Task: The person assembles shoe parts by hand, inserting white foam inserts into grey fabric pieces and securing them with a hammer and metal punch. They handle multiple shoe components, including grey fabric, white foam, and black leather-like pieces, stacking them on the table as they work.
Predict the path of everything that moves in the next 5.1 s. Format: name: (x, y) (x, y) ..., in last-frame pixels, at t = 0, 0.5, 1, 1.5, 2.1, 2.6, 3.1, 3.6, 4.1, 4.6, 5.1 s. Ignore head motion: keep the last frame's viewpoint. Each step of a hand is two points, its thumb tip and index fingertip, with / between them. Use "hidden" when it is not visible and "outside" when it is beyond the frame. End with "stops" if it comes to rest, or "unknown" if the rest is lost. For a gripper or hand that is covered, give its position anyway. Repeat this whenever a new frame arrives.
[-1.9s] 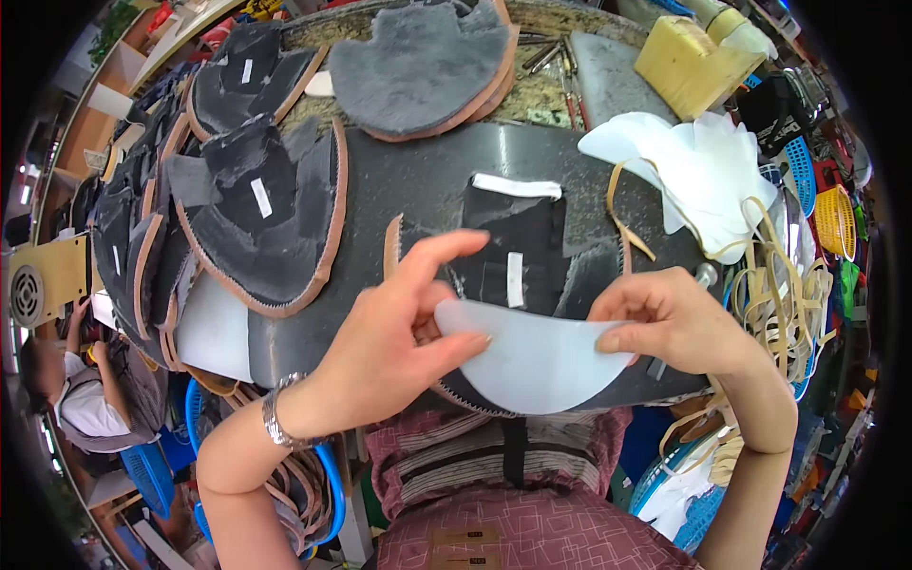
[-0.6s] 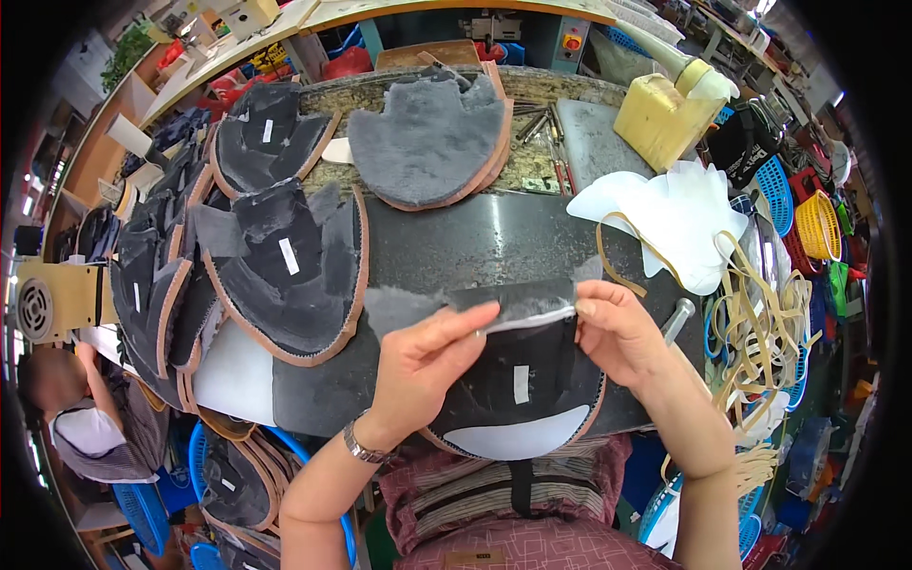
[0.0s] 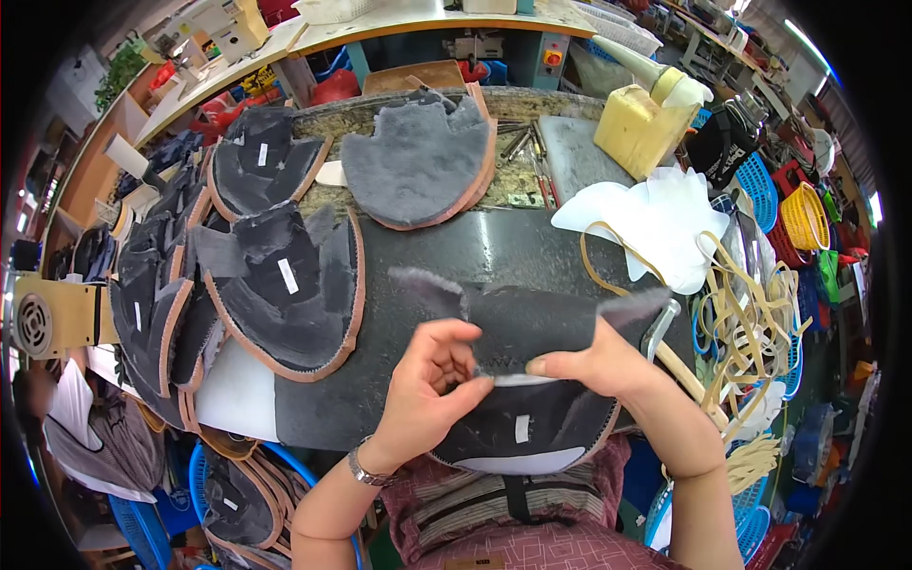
black shoe upper with grey fur lining: (524, 392) (491, 411) (498, 409) (495, 398) (506, 420) (512, 428) (514, 411) (399, 158) (422, 180) stops
black shoe upper with grey fur lining: (285, 288) (285, 288) (285, 288) (285, 288) (285, 288) (285, 288) (285, 288) (290, 279) (557, 438) (547, 434) (533, 435)
hammer with wooden handle: (667, 346) (667, 346) (667, 346) (667, 346) (667, 346) (667, 346) (667, 346) (667, 346) (667, 346) (658, 331) (564, 344)
left hand: (482, 373)/(480, 344) (459, 355)/(469, 330) (457, 365)/(475, 339) (439, 387)/(465, 365) (489, 389)/(511, 352) (514, 404)/(516, 350) (505, 437)/(527, 374) (259, 244)/(226, 210) (460, 371)/(477, 325) (510, 370)/(505, 351) (497, 368)/(502, 360)
right hand: (540, 375)/(520, 320) (533, 353)/(518, 329) (531, 370)/(515, 349) (559, 389)/(525, 347) (595, 448)/(557, 447) (594, 444)/(560, 437) (558, 473)/(530, 458) (449, 225)/(422, 194) (628, 293)/(634, 273) (660, 354)/(659, 302) (557, 401)/(549, 362)

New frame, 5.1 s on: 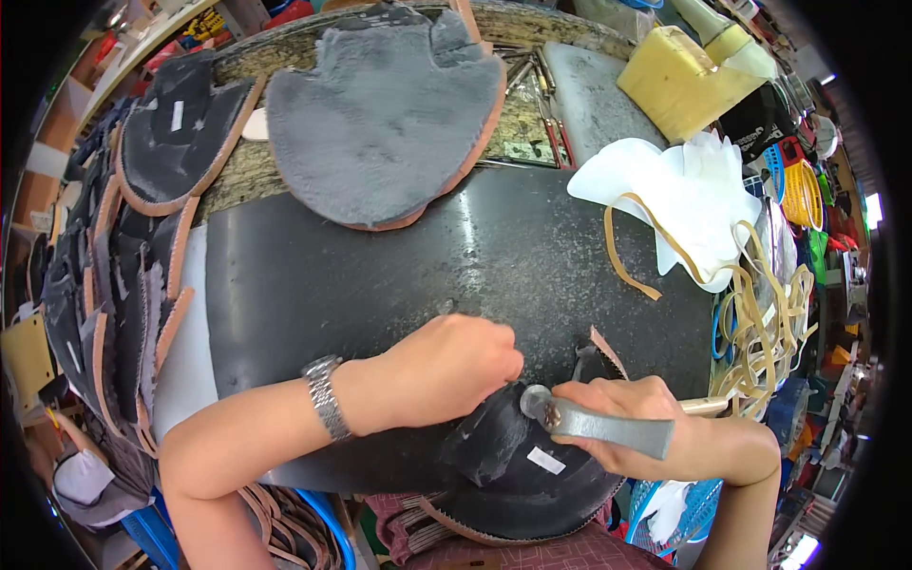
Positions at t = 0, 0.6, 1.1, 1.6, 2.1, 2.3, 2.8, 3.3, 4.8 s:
black shoe upper with grey fur lining: (534, 459) (542, 461) (543, 461) (539, 466) (539, 445) (510, 468) (508, 480) (515, 492) (492, 492)
hammer with wooden handle: (606, 425) (597, 416) (600, 408) (593, 411) (654, 364) (635, 405) (604, 441) (601, 436) (576, 451)
left hand: (494, 388)/(500, 377) (480, 418)/(495, 393) (476, 422)/(495, 398) (488, 425)/(492, 409) (535, 382)/(545, 364) (529, 390)/(535, 378) (506, 418)/(520, 394) (504, 422)/(511, 406) (435, 454)/(460, 424)
right hand: (569, 439)/(564, 394) (575, 428)/(578, 395) (578, 425)/(574, 388) (569, 427)/(568, 389) (608, 412)/(609, 394) (597, 443)/(600, 424) (589, 446)/(591, 417) (590, 435)/(594, 408) (555, 462)/(546, 428)

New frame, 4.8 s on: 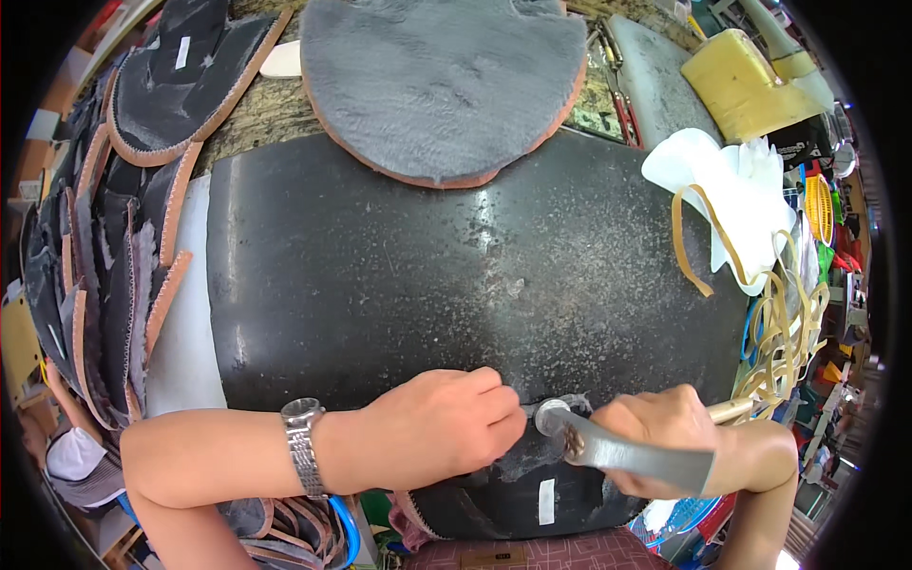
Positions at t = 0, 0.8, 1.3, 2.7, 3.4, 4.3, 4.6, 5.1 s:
black shoe upper with grey fur lining: (530, 487) (522, 492) (529, 495) (547, 490) (547, 490) (549, 462) (570, 464) (565, 372)
hammer with wooden handle: (624, 447) (577, 457) (591, 446) (576, 448) (574, 456) (701, 370) (706, 348) (706, 348)
tan-backed white tape strip: (688, 190) (688, 190) (688, 190) (688, 190) (688, 190) (688, 190) (688, 190) (758, 266)
left hand: (478, 451)/(508, 419) (480, 434)/(482, 416) (483, 446)/(485, 428) (500, 444)/(495, 428) (509, 443)/(500, 426) (509, 447)/(504, 397) (504, 428)/(537, 384) (740, 334)/(773, 296)
right hand: (607, 461)/(604, 426) (579, 462)/(574, 428) (588, 456)/(570, 421) (591, 448)/(575, 419) (592, 455)/(575, 424) (679, 367)/(694, 347) (813, 293)/(819, 288) (760, 311)/(771, 295)

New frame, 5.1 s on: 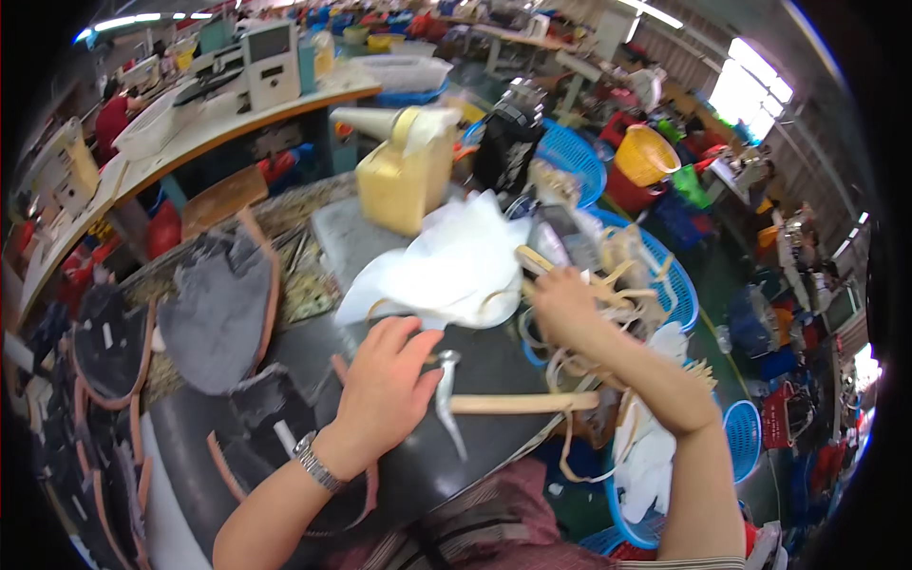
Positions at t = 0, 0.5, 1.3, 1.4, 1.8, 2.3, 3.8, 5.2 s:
black shoe upper with grey fur lining: (289, 449) (289, 449) (357, 504) (355, 501) (349, 498) (344, 494) (311, 444) (311, 444)
white crescent foam insert: hidden hidden hidden hidden hidden hidden (430, 284) (470, 256)
tan-backed white tape strip: (513, 289) (432, 434) (433, 461) (425, 453) (413, 455) (377, 434) (459, 361) (459, 361)
left hand: (435, 372)/(435, 331) (435, 482)/(442, 486) (312, 476)/(309, 450) (312, 475)/(311, 449) (310, 464)/(309, 449) (320, 451)/(314, 435) (409, 311)/(406, 300) (444, 268)/(445, 265)
right hand: (540, 317)/(541, 297) (475, 480)/(456, 472) (341, 468)/(335, 463) (330, 465)/(326, 460) (332, 460)/(335, 452) (396, 430)/(392, 415) (431, 269)/(432, 271) (487, 253)/(484, 254)

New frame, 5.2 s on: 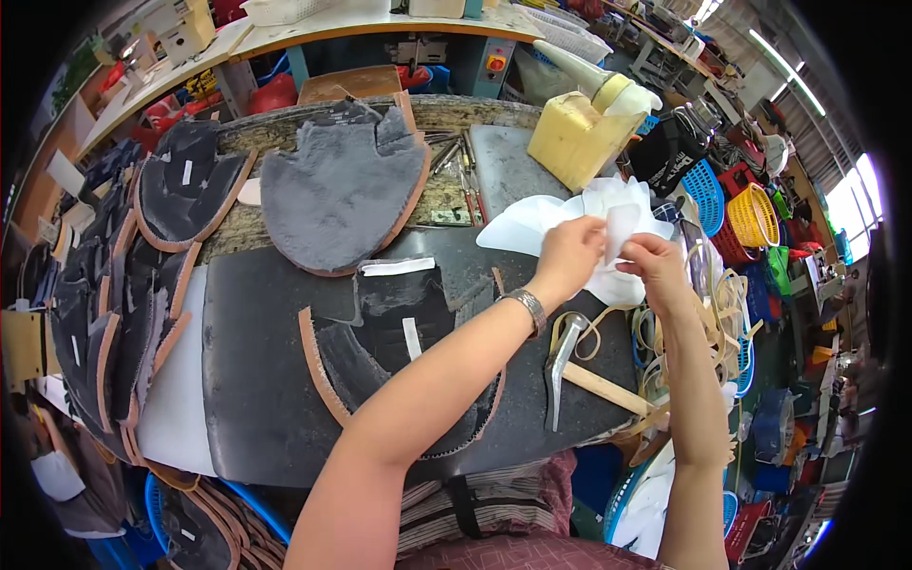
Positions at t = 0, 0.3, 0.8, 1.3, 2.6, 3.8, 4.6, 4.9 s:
black shoe upper with grey fur lining: (406, 356) (406, 356) (406, 356) (406, 356) (427, 422) (428, 454) (420, 448) (425, 455)
white crescent foam insert: (621, 235) (647, 232) (757, 208) (434, 414) (442, 486) hidden hidden hidden
left hand: (596, 236)/(593, 232) (632, 245)/(620, 223) (548, 227)/(526, 221) (381, 415)/(368, 369) (381, 424)/(382, 378) (374, 377)/(377, 347) (380, 400)/(390, 374) (355, 417)/(370, 388)
right hand: (638, 240)/(632, 239) (668, 249)/(661, 243) (779, 262)/(776, 247) (496, 394)/(487, 363) (471, 381)/(444, 363) (445, 370)/(424, 350) (448, 393)/(425, 368) (483, 398)/(441, 370)

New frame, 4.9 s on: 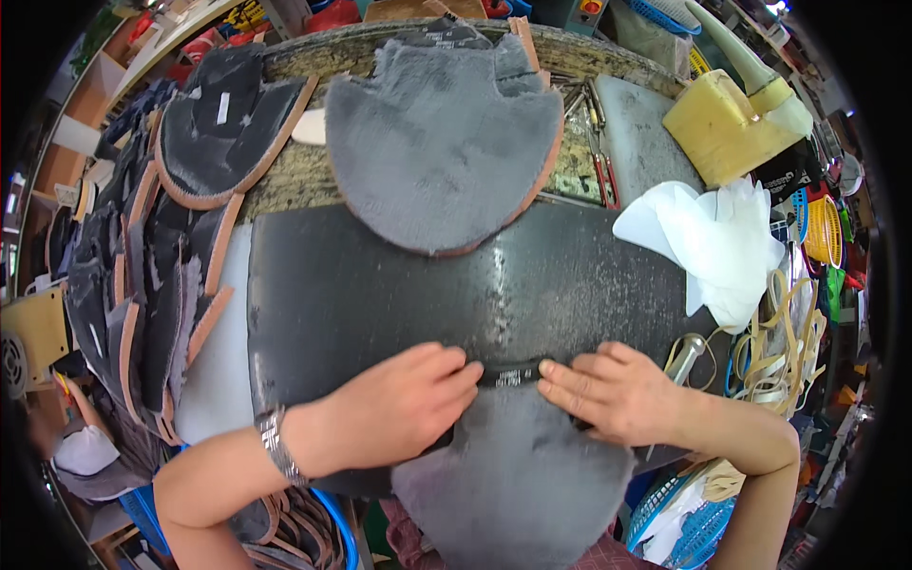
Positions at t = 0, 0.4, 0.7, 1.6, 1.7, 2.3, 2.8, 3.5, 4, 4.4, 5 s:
black shoe upper with grey fur lining: (513, 470) (509, 473) (514, 476) (516, 463) (538, 489) (446, 124) (446, 113) hidden hidden hidden hidden
stack of fur-lined shoe uppers: (443, 150) (443, 150) (443, 150) (443, 150) (443, 150) (444, 138) (445, 122) (388, 317) (414, 369) (460, 177) (481, 136)
left hand: (441, 426)/(463, 392) (530, 429)/(509, 386) (532, 443)/(515, 392) (458, 410)/(479, 374) (390, 355)/(374, 309) (379, 131)/(344, 136) (378, 108)/(393, 118) (267, 239)/(308, 215) (336, 395)/(280, 278) (340, 223)/(296, 124) (386, 138)/(352, 84)
right hand: (587, 416)/(551, 381) (610, 500)/(575, 500) (592, 499)/(560, 492) (552, 517)/(525, 517) (577, 511)/(554, 521) (523, 112)/(538, 88) (513, 101)/(503, 104) (544, 300)/(512, 287) (455, 359)/(487, 250) (580, 186)/(575, 96) (598, 66)/(567, 44)

